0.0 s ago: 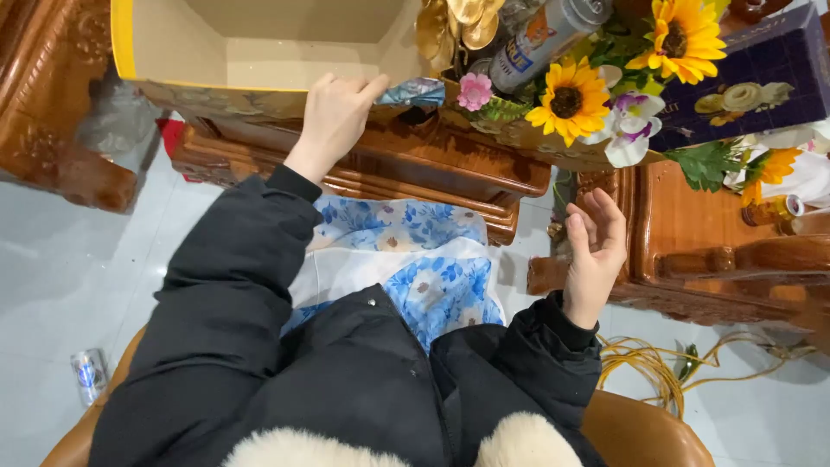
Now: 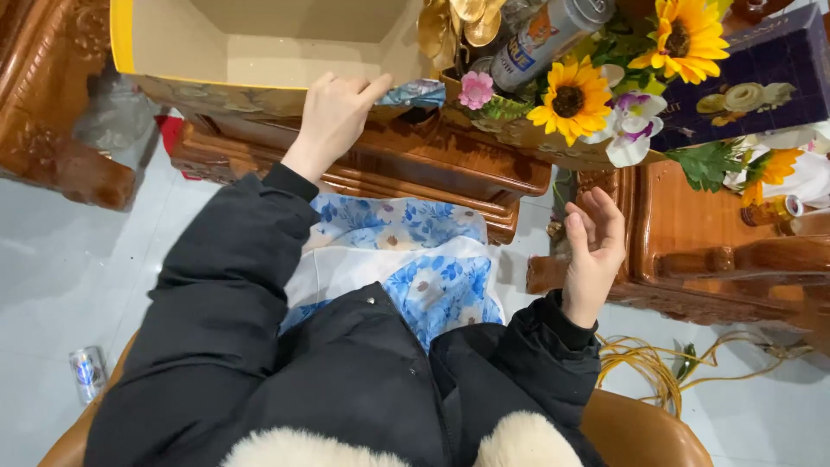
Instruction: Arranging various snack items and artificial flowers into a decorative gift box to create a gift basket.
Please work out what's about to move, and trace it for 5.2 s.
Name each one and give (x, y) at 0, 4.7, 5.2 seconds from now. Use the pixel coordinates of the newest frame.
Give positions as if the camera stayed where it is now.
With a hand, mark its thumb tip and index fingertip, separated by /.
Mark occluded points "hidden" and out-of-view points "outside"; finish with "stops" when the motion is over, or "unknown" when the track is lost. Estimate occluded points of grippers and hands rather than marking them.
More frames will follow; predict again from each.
yellow-rimmed gift box with blue bow: (279, 52) outside outside
right hand: (574, 215)/(593, 193) (476, 11)/outside (485, 8)/outside

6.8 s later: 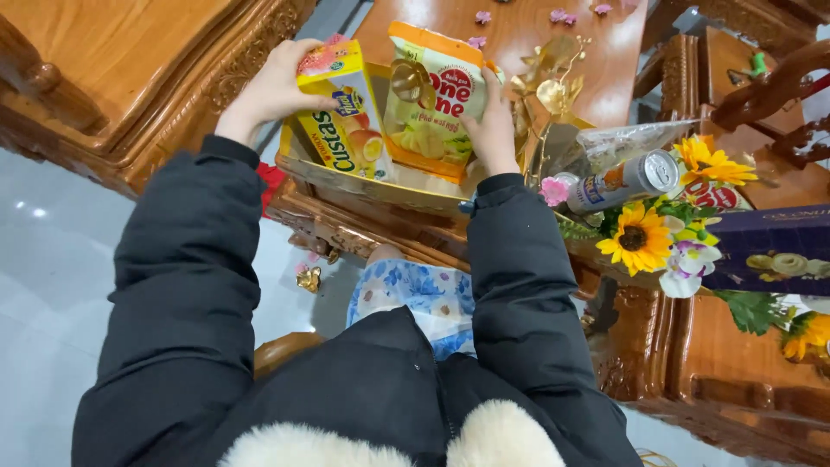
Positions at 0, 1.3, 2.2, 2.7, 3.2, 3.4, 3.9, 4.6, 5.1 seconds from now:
yellow Custas box: (342, 114) (325, 129) (328, 132) (327, 132) (331, 129) (332, 133) (328, 135) (332, 125) (335, 128)
gold artificial flower branch: (547, 84) (547, 84) (594, 97) stops
silver drink can: (625, 182) (625, 182) (625, 182) (649, 176) (612, 180) (619, 177) (442, 178) stops
left hand: (334, 105)/(323, 45) (324, 150)/(287, 104) (327, 154)/(291, 112) (321, 152)/(287, 109) (325, 150)/(273, 95) (327, 151)/(273, 94) (322, 152)/(279, 97) (326, 147)/(291, 106) (331, 148)/(286, 100)
right hand: (462, 116)/(483, 67) (407, 206)/(414, 196) (516, 143)/(553, 116) (622, 168)/(682, 151) (605, 183)/(644, 150) (609, 177)/(646, 148) (436, 190)/(444, 157) (576, 195)/(584, 181) (554, 203)/(575, 176)

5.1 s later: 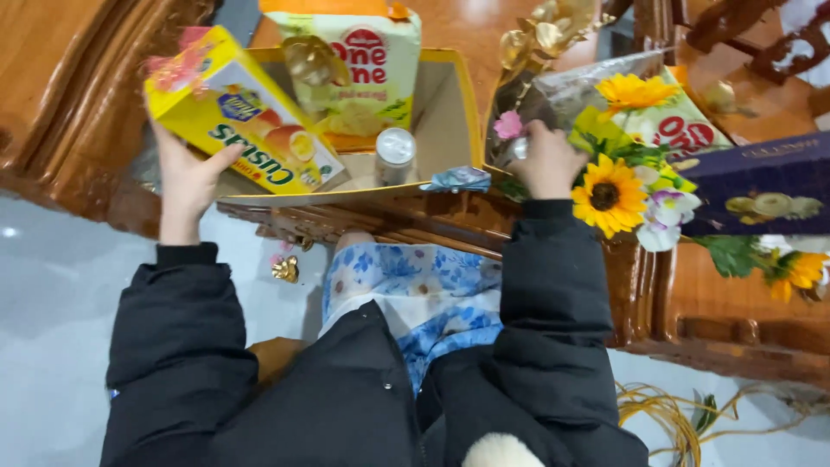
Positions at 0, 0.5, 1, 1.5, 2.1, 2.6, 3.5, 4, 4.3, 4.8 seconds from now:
yellow Custas box: (244, 117) (231, 122) (277, 131) stops
silver drink can: (394, 156) (394, 156) (394, 156) (390, 153) (375, 158) stops
silver drink can: (521, 150) (438, 103) (400, 129) (411, 127) (409, 122) (403, 121) stops
silver drink can: (544, 168) (544, 168) (544, 168) (546, 145) (547, 117) (421, 152) (414, 154) stops
left hand: (240, 142)/(169, 92) (234, 144)/(141, 80) (214, 140)/(97, 77) (406, 158)/(416, 103) (418, 145)/(412, 109) (405, 136)/(410, 100) (437, 136)/(426, 83) (575, 234)/(602, 201) (545, 242)/(562, 215) (563, 179)/(580, 155)
right hand: (510, 166)/(530, 133) (433, 128)/(445, 70) (404, 159)/(389, 111) (542, 160)/(551, 145) (558, 141)/(562, 90) (434, 166)/(417, 130) (564, 249)/(583, 222) (828, 245)/outside (715, 151)/(731, 125) (642, 164)/(640, 158)

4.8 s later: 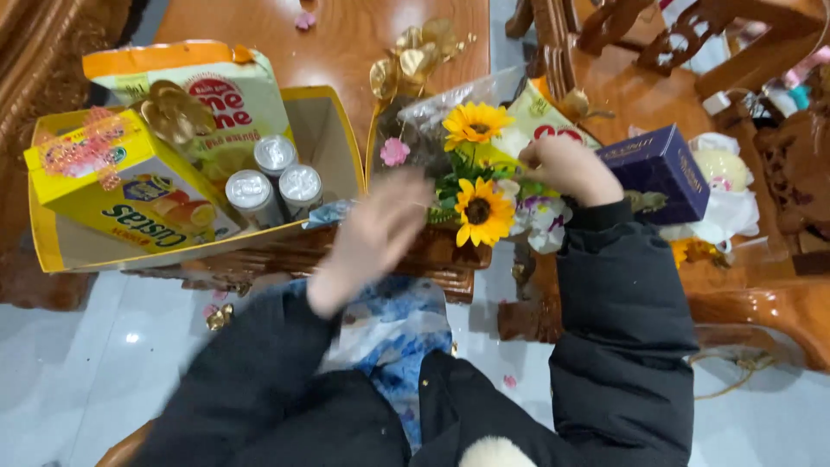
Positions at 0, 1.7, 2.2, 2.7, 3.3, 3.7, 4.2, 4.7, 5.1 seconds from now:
yellow Custas box: (127, 184) (127, 184) (127, 184) (127, 184) (127, 184) (127, 184) (125, 219) (151, 210) (149, 218)
gold artificial flower branch: (415, 58) hidden outside outside outside outside outside outside outside
clear bag of dark snacks: (434, 119) (464, 100) (319, 58) outside (69, 172) (3, 183) outside stops
right hand: (517, 175)/(518, 169) (497, 37)/(497, 38) unknown

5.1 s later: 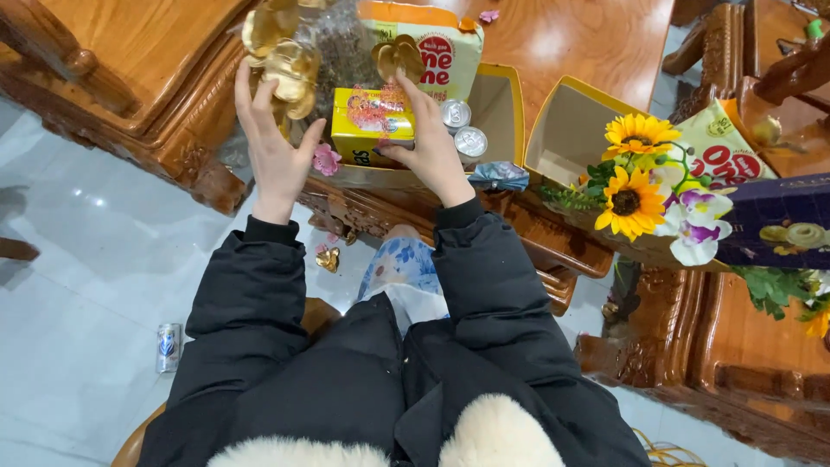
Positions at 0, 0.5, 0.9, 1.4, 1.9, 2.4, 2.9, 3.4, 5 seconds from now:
gold artificial flower branch: (283, 58) (268, 60) (298, 46) (335, 54) (333, 76) (347, 52) (358, 53) stops
left hand: (324, 114)/(278, 80) (304, 103)/(279, 65) (315, 74)/(282, 33) (328, 85)/(268, 20) (293, 71)/(295, 66) (315, 91)/(307, 69) (472, 166)/(468, 145) (582, 220)/(592, 202) (468, 193)/(465, 165)
right hand: (377, 144)/(397, 75) (374, 142)/(397, 80) (379, 141)/(399, 78) (381, 146)/(417, 74) (385, 153)/(411, 89) (421, 172)/(448, 119) (571, 245)/(601, 222) (717, 295)/(686, 230) unknown

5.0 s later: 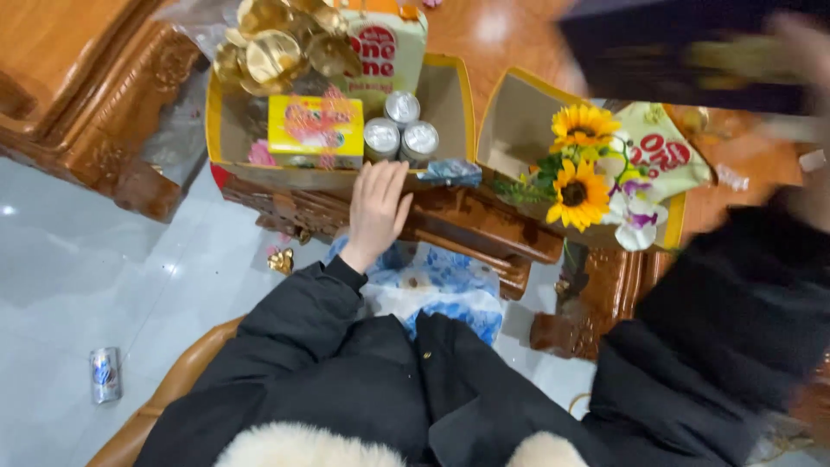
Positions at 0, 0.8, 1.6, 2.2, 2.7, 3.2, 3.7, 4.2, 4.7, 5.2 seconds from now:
purple coconut cookie box: hidden (477, 52) (482, 68) stops
single artificial sunflower with leaves: (730, 282) (730, 282) (730, 282) (742, 288) outside (492, 277) (468, 16) (481, 25) (441, 76) (451, 106)
left hand: (411, 191)/(406, 162) (407, 189)/(411, 162) (410, 191)/(409, 160) (409, 187)/(412, 161) (407, 196)/(413, 165) (449, 283)/(464, 254) (433, 52)/(412, 14) (439, 46)/(434, 14) (419, 121)/(422, 90) (424, 167)/(389, 113)

